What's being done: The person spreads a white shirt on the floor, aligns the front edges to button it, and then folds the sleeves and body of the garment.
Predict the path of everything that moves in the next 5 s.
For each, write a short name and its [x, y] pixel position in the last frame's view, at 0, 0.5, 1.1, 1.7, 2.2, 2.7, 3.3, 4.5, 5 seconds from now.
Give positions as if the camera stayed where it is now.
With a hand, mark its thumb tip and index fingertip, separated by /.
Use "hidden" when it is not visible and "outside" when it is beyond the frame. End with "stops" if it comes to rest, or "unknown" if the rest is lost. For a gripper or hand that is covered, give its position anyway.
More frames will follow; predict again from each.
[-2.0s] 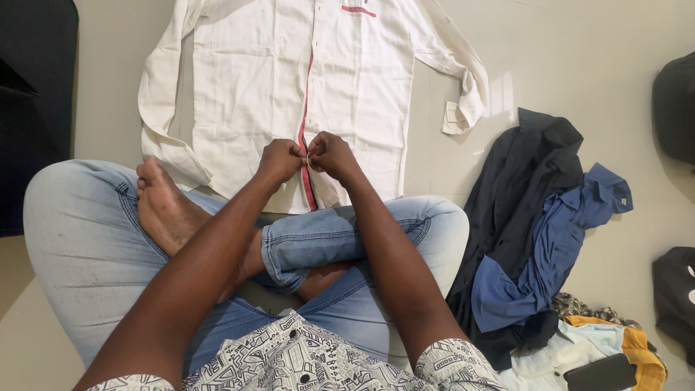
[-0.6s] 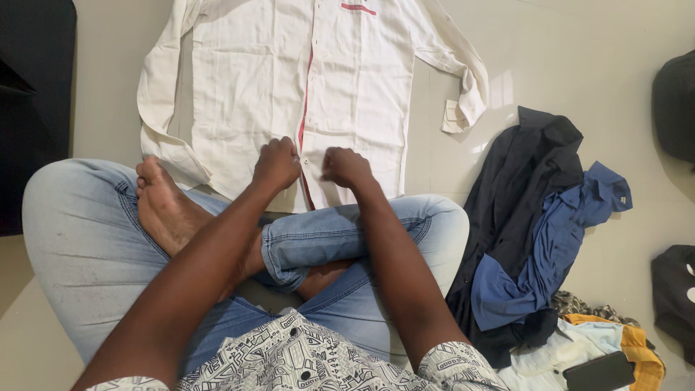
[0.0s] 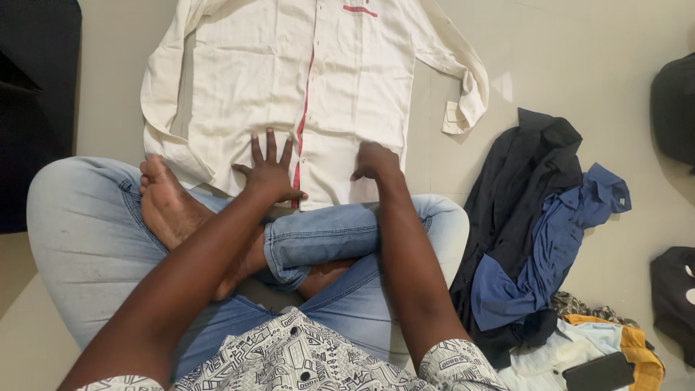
left hand: [306, 199]/[290, 139] [284, 174]/[281, 156] [290, 192]/[286, 175] [292, 184]/[287, 177] [305, 180]/[277, 125] [298, 164]/[264, 114] [284, 134]/[242, 88] unknown
right hand: [353, 182]/[361, 160] [304, 206]/[317, 191] [302, 196]/[313, 191] [298, 199]/[305, 196] [354, 153]/[370, 124] [347, 148]/[369, 107] [340, 149]/[369, 104] [340, 118]/[356, 98] [336, 120]/[351, 98]

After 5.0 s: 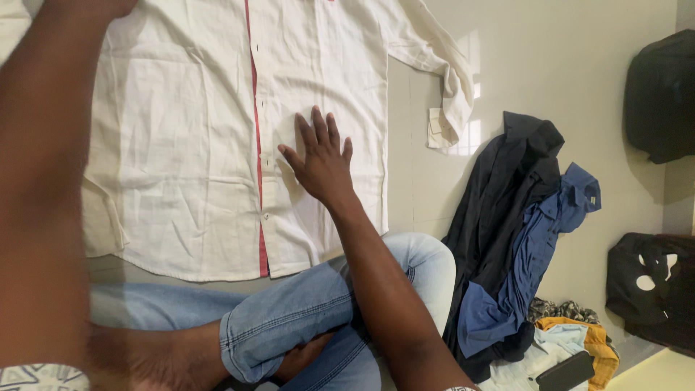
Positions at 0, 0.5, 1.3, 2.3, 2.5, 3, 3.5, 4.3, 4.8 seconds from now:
white long-sleeved shirt with red trim: [256, 87] [248, 75] [224, 95] [224, 96] [224, 93] [229, 86] [226, 84] [225, 99] [219, 97]
right hand: [281, 150]/[301, 116] [282, 148]/[303, 108] [251, 259]/[267, 238] [294, 216]/[304, 218] [340, 186]/[353, 183] [355, 179]/[361, 179] [355, 202]/[364, 193] [313, 180]/[326, 171] [283, 182]/[292, 144]

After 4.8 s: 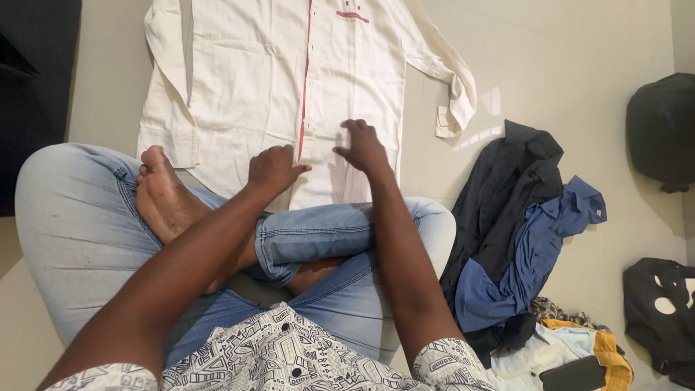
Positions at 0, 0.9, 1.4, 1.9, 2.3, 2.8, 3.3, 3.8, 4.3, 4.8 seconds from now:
white long-sleeved shirt with red trim: [306, 83] [300, 69] [302, 73] [302, 74] [304, 72] stops
left hand: [311, 171]/[288, 163] [298, 103]/[294, 102] [294, 115]/[292, 114] [294, 128]/[292, 122] [293, 121]/[294, 122] [301, 124]/[294, 121] stops
right hand: [336, 158]/[346, 130] [300, 118]/[310, 114] [307, 124]/[311, 118] [296, 131]/[309, 122] [308, 124]/[313, 118] [312, 124]/[310, 123] [306, 119]/[304, 124] [311, 124]/[309, 125] [310, 121]/[313, 114] [312, 120]/[315, 114]

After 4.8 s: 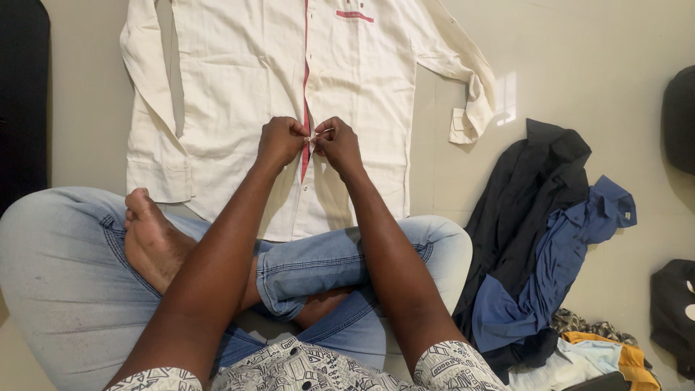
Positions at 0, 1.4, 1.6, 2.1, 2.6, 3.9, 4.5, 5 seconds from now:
white long-sleeved shirt with red trim: [306, 88] [306, 88] [306, 88] [306, 88] [306, 89] [303, 95] [304, 114] [306, 120]
left hand: [305, 140]/[303, 138] [309, 139]/[302, 139] [307, 140]/[302, 139] [307, 135]/[302, 139] [304, 134]/[297, 132] [300, 133]/[288, 125] [306, 167]/[265, 116] [305, 177]/[266, 116]
right hand: [316, 139]/[319, 132] [313, 138]/[320, 133] [313, 139]/[320, 133] [310, 138]/[316, 137] [311, 142]/[312, 137] [311, 173]/[313, 171] [331, 172]/[352, 130] [321, 167]/[341, 114]

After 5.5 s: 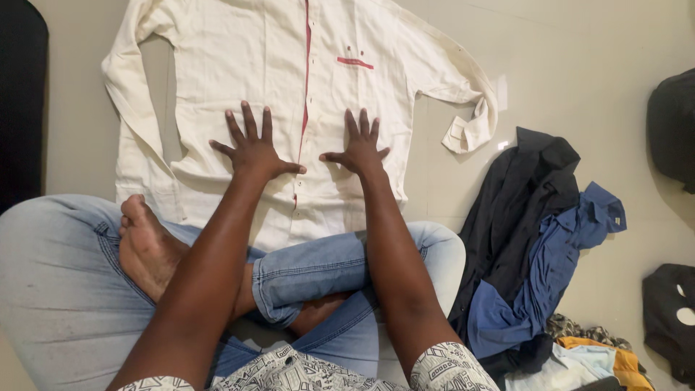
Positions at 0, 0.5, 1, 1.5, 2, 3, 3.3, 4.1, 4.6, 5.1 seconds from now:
left hand: [304, 175]/[264, 108] [299, 149]/[272, 111] [294, 121]/[289, 117] [293, 129]/[293, 128] [302, 142]/[304, 138] [305, 139]/[302, 138] stops
right hand: [321, 164]/[349, 112] [325, 137]/[339, 116] [305, 139]/[305, 129] [315, 141]/[307, 134] [313, 142]/[316, 135] [319, 141]/[312, 139] [308, 137]/[308, 141] [316, 139]/[317, 131] [318, 137]/[322, 127] [317, 138]/[327, 126]

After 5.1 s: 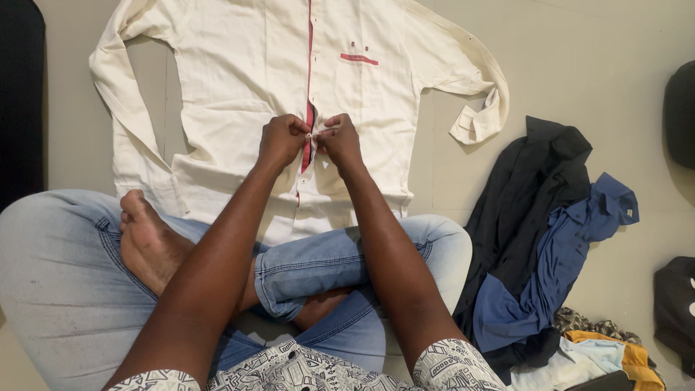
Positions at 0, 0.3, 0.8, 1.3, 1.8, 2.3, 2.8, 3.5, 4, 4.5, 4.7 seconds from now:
right hand: [317, 137]/[327, 125] [319, 134]/[329, 124] [316, 132]/[328, 125] [316, 132]/[328, 126] [316, 130]/[325, 125] [313, 134]/[323, 125] [312, 134]/[319, 129] [312, 137]/[311, 133] [313, 133]/[315, 129] [298, 172]/[304, 167] [298, 180]/[304, 174]

